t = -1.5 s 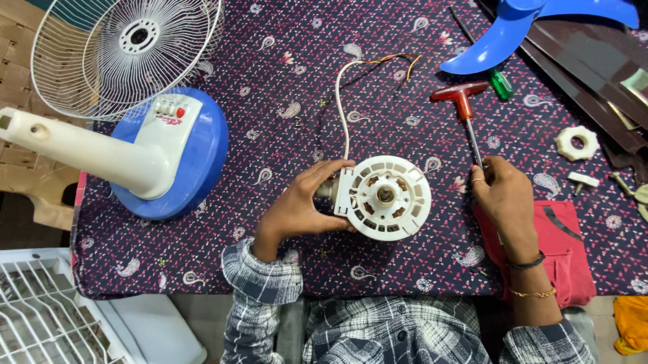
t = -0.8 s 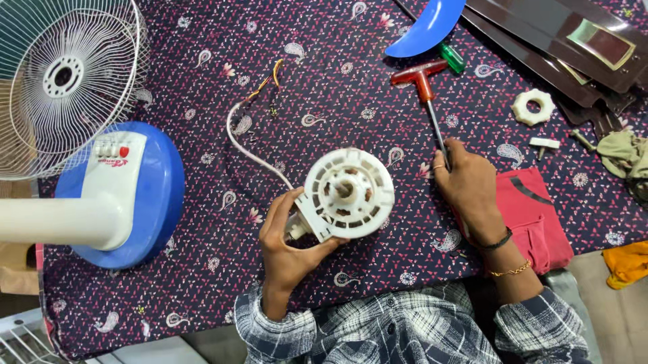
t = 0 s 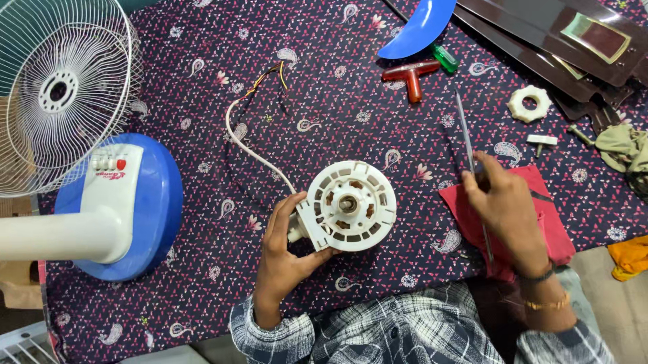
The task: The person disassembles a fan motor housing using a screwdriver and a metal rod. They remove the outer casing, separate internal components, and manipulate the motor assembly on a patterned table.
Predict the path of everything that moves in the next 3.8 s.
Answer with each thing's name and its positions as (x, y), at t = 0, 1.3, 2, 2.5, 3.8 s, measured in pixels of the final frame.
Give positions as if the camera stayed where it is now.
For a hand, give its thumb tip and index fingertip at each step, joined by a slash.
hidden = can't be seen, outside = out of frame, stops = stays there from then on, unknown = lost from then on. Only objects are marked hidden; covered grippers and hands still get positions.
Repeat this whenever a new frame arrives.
white fan motor housing with cord: (349, 206) (316, 185) (315, 182) (320, 189) (322, 188)
long silver metal rod: (473, 174) (471, 120) stops
green-handled screwdriver: (435, 49) hidden (366, 208) (374, 220) (356, 212)
left hand: (335, 250)/(303, 195) (292, 128)/(315, 129) (316, 138)/(320, 125) (316, 143)/(328, 134) (316, 143)/(326, 130)
right hand: (464, 174)/(473, 154) (517, 126)/(517, 120) (383, 231)/(380, 218) (391, 238)/(386, 243) (363, 225)/(375, 240)

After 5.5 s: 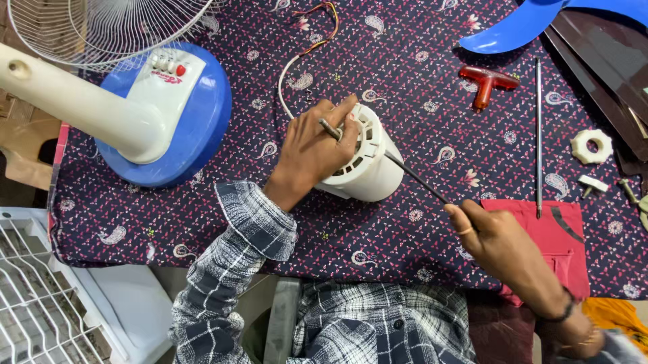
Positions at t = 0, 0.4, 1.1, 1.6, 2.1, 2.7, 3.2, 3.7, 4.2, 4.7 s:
white fan motor housing with cord: (360, 157) (364, 159) (364, 155) (367, 158) (389, 171) (403, 175) (359, 157) (409, 186) (397, 149) (412, 119)
green-handled screwdriver: (435, 193) (443, 205) (457, 226) (457, 231) (488, 268) (509, 233) (472, 197) (483, 195) (452, 128) (467, 85)
left hand: (348, 121)/(351, 101) (378, 121)/(385, 107) (383, 119)/(389, 100) (382, 124)/(385, 105) (400, 146)/(407, 123) (413, 152)/(417, 125) (362, 108)/(355, 99) (384, 207)/(400, 140) (411, 204)/(362, 135) (453, 179)/(365, 131)
right hand: (449, 213)/(466, 228) (455, 217)/(465, 231) (470, 260)/(474, 234) (473, 268)/(473, 240) (522, 324)/(521, 281) (524, 251)/(528, 234) (483, 219)/(484, 200) (480, 215)/(475, 211) (445, 164)/(440, 157) (461, 107)/(451, 110)

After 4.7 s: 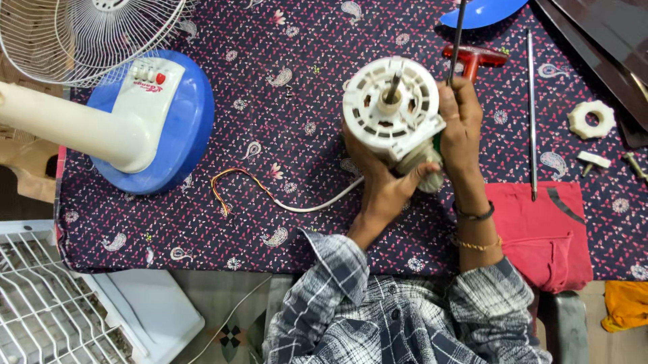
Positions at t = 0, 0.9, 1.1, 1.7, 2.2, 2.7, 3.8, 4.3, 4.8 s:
green-handled screwdriver: (453, 66) (457, 202) (455, 188) (455, 189) (487, 160) (466, 178) (450, 185) (433, 192) (441, 196)
left hand: (437, 170)/(345, 124) (385, 134)/(368, 84) (386, 134)/(379, 95) (382, 135)/(392, 110) (382, 132)/(394, 107) (381, 134)/(391, 109) (378, 137)/(393, 106) (376, 136)/(392, 105) (378, 134)/(386, 113)
right hand: (446, 90)/(438, 95) (464, 227)/(469, 214) (454, 209)/(463, 198) (457, 205)/(461, 194) (495, 178)/(498, 166) (473, 195)/(475, 180) (455, 204)/(460, 193) (435, 208)/(441, 197) (444, 219)/(447, 207)

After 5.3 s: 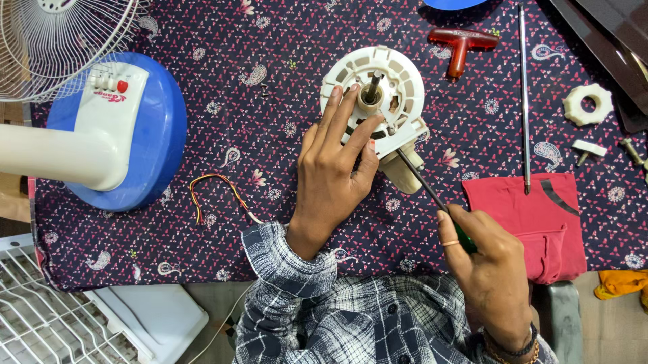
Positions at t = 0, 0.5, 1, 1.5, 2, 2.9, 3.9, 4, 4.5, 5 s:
white fan motor housing with cord: (377, 103) (378, 105) (383, 105) (399, 101) (390, 100) stops
green-handled screwdriver: (438, 202) (433, 195) (433, 198) (424, 198) (429, 207) (441, 202) (419, 152) stops
white plastic ring nut: (587, 104) (587, 104) (587, 104) (587, 104) (587, 104) (587, 104) (587, 104) (587, 104) (587, 104) (565, 96)
left hand: (369, 141)/(379, 115) (378, 145)/(385, 112) (393, 149)/(405, 116) (387, 110)/(392, 99) (383, 108)/(390, 97) (264, 92)/(269, 81) (275, 165)/(279, 160) (333, 228)/(339, 217) (595, 216)/(619, 200) (585, 74)/(559, 96)
right hand: (440, 220)/(447, 207) (434, 209)/(437, 200) (435, 211)/(438, 204) (428, 215)/(433, 206) (435, 227)/(438, 219) (442, 219)/(445, 213) (440, 222)/(420, 210) (440, 224)/(404, 222) (620, 211)/(606, 201) (511, 247)/(505, 248)

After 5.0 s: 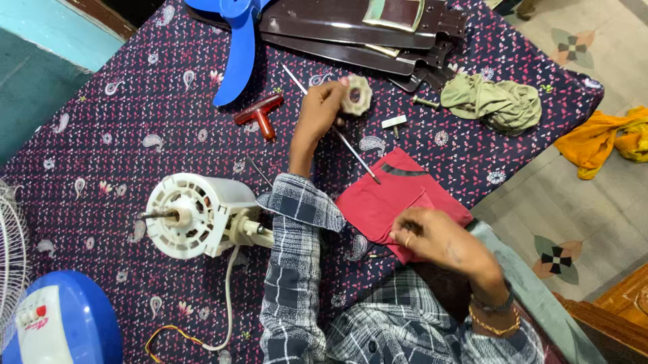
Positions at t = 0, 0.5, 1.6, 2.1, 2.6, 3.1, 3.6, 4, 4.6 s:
white fan motor housing with cord: (199, 215) (199, 215) (199, 215) (199, 215) (199, 215) (221, 181) (211, 184) (204, 179) (201, 180)
green-handled screwdriver: (260, 173) (260, 173) (260, 173) (286, 211) (343, 208) (307, 239) (304, 216) (283, 204) (278, 208)
white plastic ring nut: (354, 95) (372, 101) (351, 116) stops
left hand: (346, 78)/(350, 98) (353, 83)/(349, 85) (377, 223)/(388, 198) (206, 267)/(130, 237) (203, 189)/(182, 154) (213, 161)/(181, 154) (189, 160)/(188, 137) (166, 156)/(181, 134) (165, 148)/(185, 127)
right hand: (395, 233)/(397, 234) (392, 97)/(384, 89) (355, 110)/(357, 99) (302, 238)/(300, 205) (370, 232)/(371, 210) (341, 255)/(335, 249) (325, 231)/(322, 230) (306, 220)/(302, 224) (298, 219)/(301, 231)

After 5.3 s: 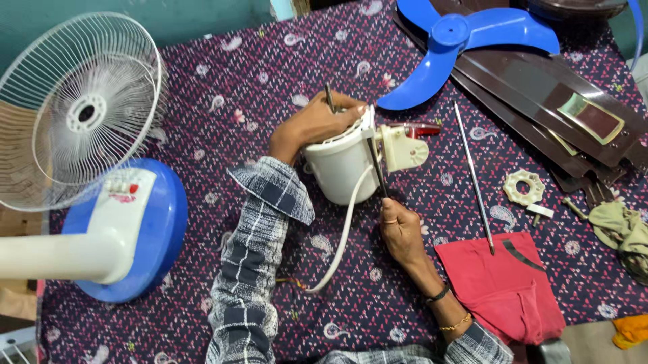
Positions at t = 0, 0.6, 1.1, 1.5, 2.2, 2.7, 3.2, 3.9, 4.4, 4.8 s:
white fan motor housing with cord: (344, 157) (352, 156) (363, 167) (372, 159) (376, 161) (379, 164) (401, 174) (390, 133) (381, 134) (394, 147)
green-handled screwdriver: (381, 182) (383, 172) (413, 192) (436, 235) (392, 224) (399, 226) (405, 226) (424, 216) (397, 194) (400, 192)
left hand: (363, 109)/(362, 108) (360, 105)/(357, 106) (364, 116)/(365, 112) (382, 110)/(366, 114) (407, 130)/(383, 120) (398, 131)/(383, 122) (392, 129)/(369, 125) (386, 99)/(361, 100) (381, 91)/(366, 74) (376, 92)/(366, 88)
right hand: (387, 202)/(386, 224) (390, 188)/(393, 217) (425, 208)/(429, 239) (439, 253)/(437, 271) (403, 238)/(409, 251) (406, 240)/(413, 255) (410, 243)/(412, 262) (435, 232)/(436, 267) (405, 208)/(408, 227) (406, 205)/(408, 234)

